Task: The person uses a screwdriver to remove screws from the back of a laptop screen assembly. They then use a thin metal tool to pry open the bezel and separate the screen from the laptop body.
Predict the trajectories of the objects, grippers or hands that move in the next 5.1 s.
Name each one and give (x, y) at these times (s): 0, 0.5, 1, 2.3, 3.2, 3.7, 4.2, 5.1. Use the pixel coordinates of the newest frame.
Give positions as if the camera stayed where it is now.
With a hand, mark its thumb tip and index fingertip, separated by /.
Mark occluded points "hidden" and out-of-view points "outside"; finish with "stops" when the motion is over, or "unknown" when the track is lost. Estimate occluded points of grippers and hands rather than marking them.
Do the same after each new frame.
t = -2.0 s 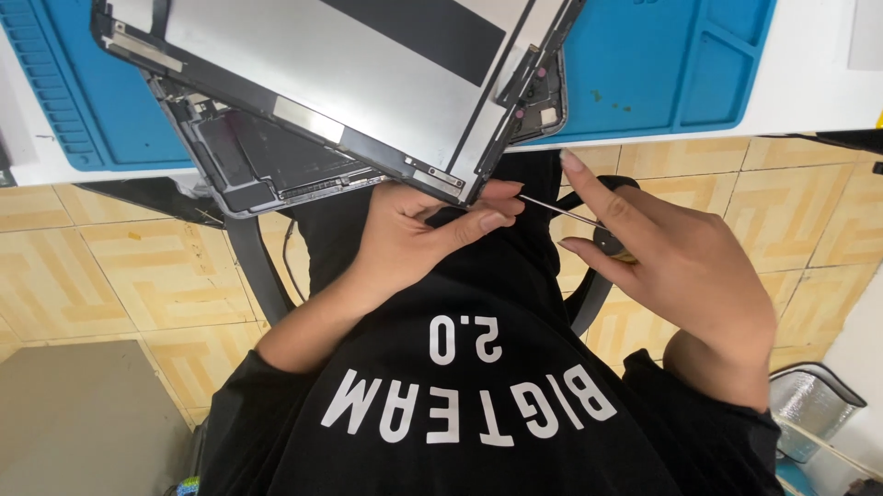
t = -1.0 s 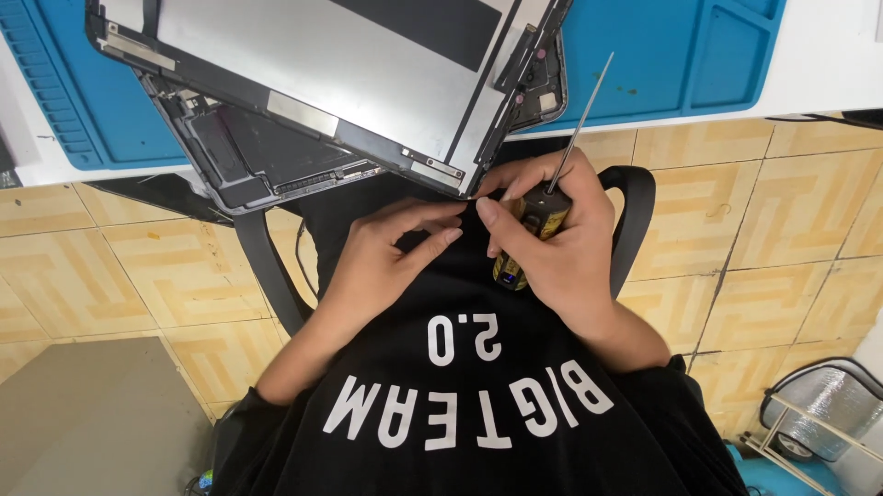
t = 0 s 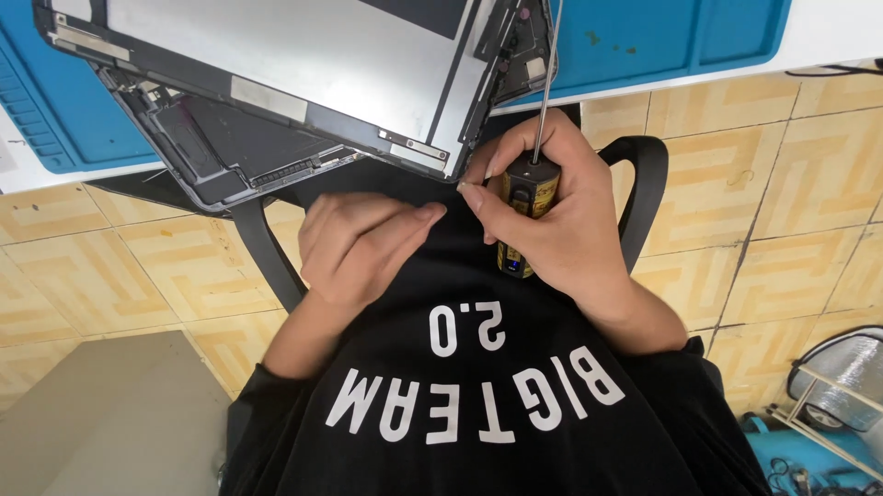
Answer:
silver-backed display panel: (317, 44) (317, 44) (317, 44) (350, 12) (359, 18) (355, 19) (356, 30) (352, 31)
black and yellow electric screwdriver: (527, 200) (556, 194) (549, 203) (541, 192) (548, 179) (554, 181) stops
left hand: (438, 204)/(423, 207) (445, 169)/(455, 186) (453, 172)/(452, 180) (444, 199)/(445, 193) (449, 192)/(449, 193) (438, 198)/(452, 193) (447, 199)/(445, 203) (446, 203)/(447, 208)
right hand: (464, 185)/(500, 173) (500, 187)/(523, 181) (496, 193)/(516, 190) (477, 169)/(501, 130) (475, 165)/(507, 126) (476, 168)/(511, 132) (478, 165)/(514, 130) (481, 162)/(517, 128)

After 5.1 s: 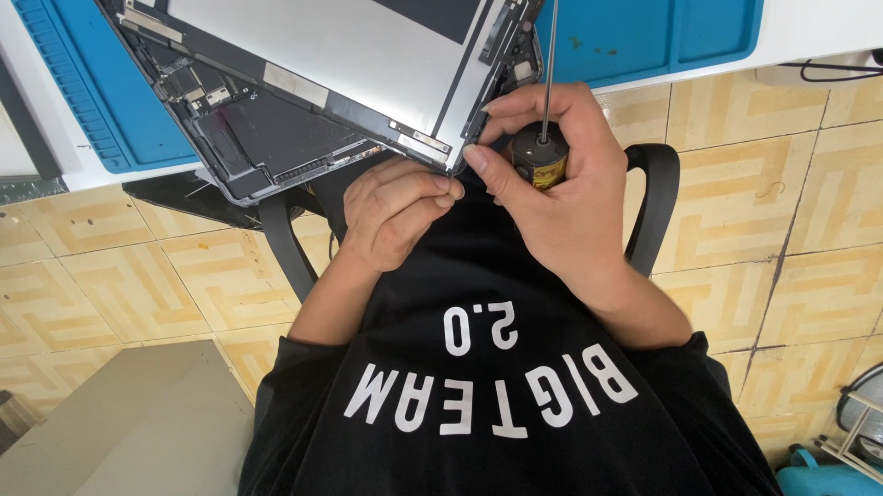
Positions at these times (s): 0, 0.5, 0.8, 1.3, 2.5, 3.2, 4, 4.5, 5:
silver-backed display panel: (362, 39) (360, 38) (362, 38) (360, 35) (354, 34) (355, 21) outside (297, 37) (286, 123)
black and yellow electric screwdriver: (541, 156) (541, 156) (542, 156) (543, 156) (539, 157) (522, 186) (534, 194) (597, 186) (663, 231)
left hand: (447, 193)/(446, 194) (447, 200)/(447, 207) (458, 238)/(458, 222) (449, 193)/(450, 202) (459, 186)/(447, 185) outside unknown
right hand: (472, 147)/(503, 113) (469, 146)/(501, 112) (470, 145)/(505, 111) (470, 144)/(501, 113) (468, 144)/(503, 115) (449, 154)/(495, 119) (461, 160)/(504, 114) (531, 149)/(593, 95) (590, 196)/(683, 138)

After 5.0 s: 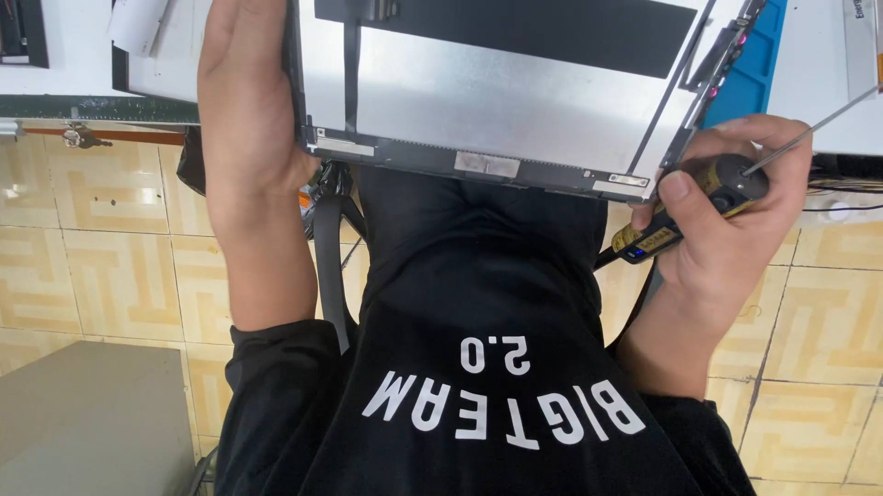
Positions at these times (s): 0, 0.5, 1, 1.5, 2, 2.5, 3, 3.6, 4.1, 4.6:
silver-backed display panel: (510, 62) (512, 68) (520, 73) (418, 74) (431, 66) (416, 61) (409, 103) stops
black and yellow electric screwdriver: (711, 197) (712, 204) (709, 202) (659, 207) (640, 226) (588, 238) (579, 208) (598, 179) (586, 219) (578, 222)
left hand: outside (255, 5)/outside (255, 62)/(316, 4) (294, 170)/(302, 121) (335, 182)/(331, 138) (351, 196)/(341, 162) (377, 197)/(363, 177) (454, 200)/(429, 192) (478, 210)/(473, 208) (483, 212)/(464, 206)
right hand: (664, 167)/(728, 137) (680, 174)/(743, 138) (703, 164)/(747, 120) (661, 164)/(715, 65) (620, 191)/(647, 120) (542, 224)/(559, 152) (531, 205)/(537, 130) (551, 197)/(554, 124) (570, 235)/(524, 187) (562, 241)/(519, 187)

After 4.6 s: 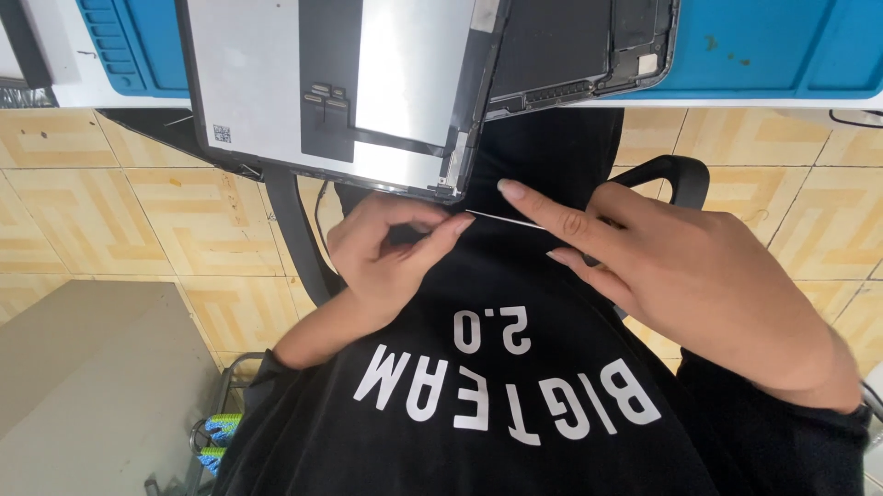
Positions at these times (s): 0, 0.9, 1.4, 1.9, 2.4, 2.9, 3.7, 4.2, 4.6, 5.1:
silver-backed display panel: (338, 72) (337, 77) (336, 79) (342, 75) (332, 80) (347, 66) (351, 71) (355, 67) stops
black and yellow electric screwdriver: (596, 240) (584, 241) (579, 243) (566, 283) (540, 263) (587, 277) (537, 295) (543, 298) stops
left hand: (466, 221)/(439, 217) (450, 196)/(441, 202) (443, 201)/(442, 205) (375, 288)/(411, 258) (126, 199)/(134, 142) (245, 199)/(150, 155) (445, 221)/(456, 201) (458, 219)/(465, 202) stops
right hand: (572, 254)/(515, 191) (533, 254)/(519, 182) (528, 257)/(511, 187) (523, 305)/(499, 220) (483, 230)/(497, 207) (517, 261)/(537, 189) (507, 291)/(484, 214) (511, 287)/(486, 213) (514, 286)/(490, 209) (513, 285)/(490, 204)

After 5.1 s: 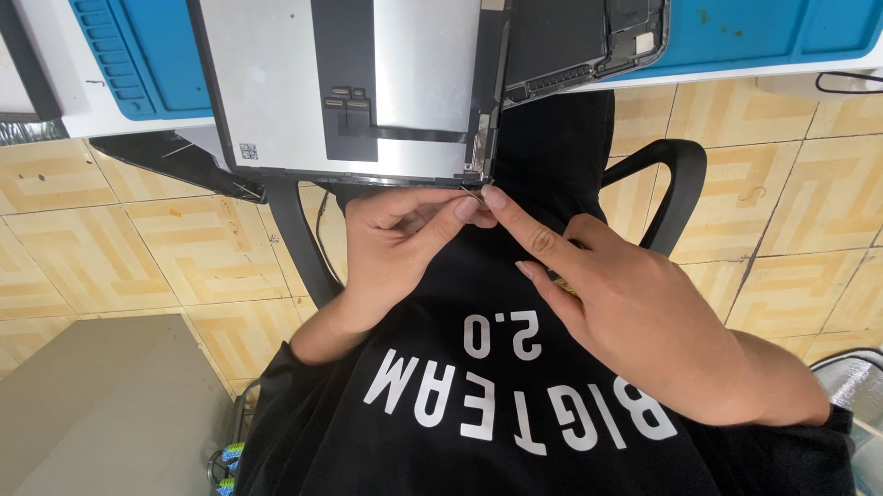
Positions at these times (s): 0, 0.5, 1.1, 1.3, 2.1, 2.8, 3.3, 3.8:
left hand: (473, 212)/(478, 194) (471, 213)/(480, 195) (450, 206)/(463, 191) (431, 194)/(443, 188) (446, 190)/(460, 190) stops

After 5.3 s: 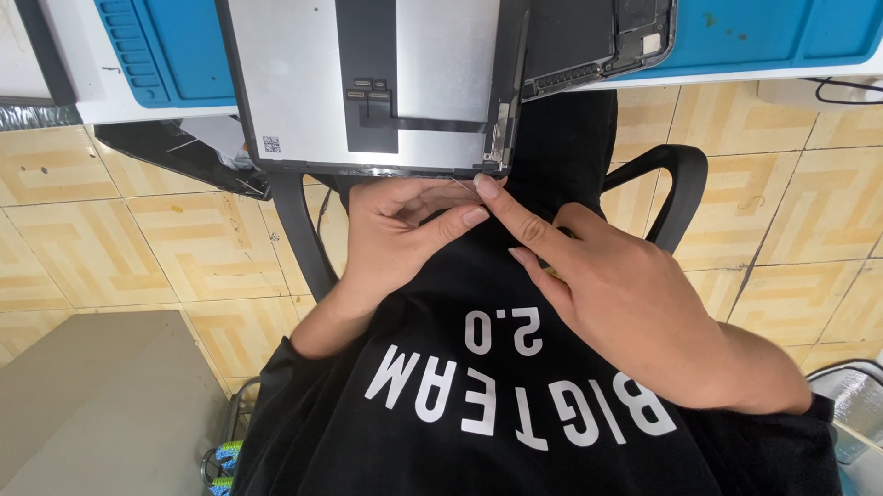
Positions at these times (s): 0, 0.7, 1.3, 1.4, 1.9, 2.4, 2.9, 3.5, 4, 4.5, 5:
black and yellow electric screwdriver: (550, 267) (544, 266) (536, 269) (535, 269) (526, 271) (512, 269) (501, 267) (493, 268) (490, 268) stops
left hand: (480, 218)/(476, 188) (484, 227)/(478, 186) (487, 233)/(488, 196) (486, 234)/(490, 198) (484, 239)/(491, 205) (479, 237)/(488, 213) (474, 235)/(493, 208) (478, 240)/(494, 195) (476, 241)/(495, 192) (475, 236)/(493, 191) (423, 255)/(424, 195)
right hand: (523, 256)/(491, 186) (518, 256)/(483, 186) (510, 257)/(475, 191) (508, 258)/(473, 190) (500, 260)/(462, 192) (484, 262)/(440, 196) (476, 260)/(433, 194) (472, 264)/(423, 194) (466, 261)/(420, 191) (465, 259)/(419, 190) (462, 264)/(412, 190)

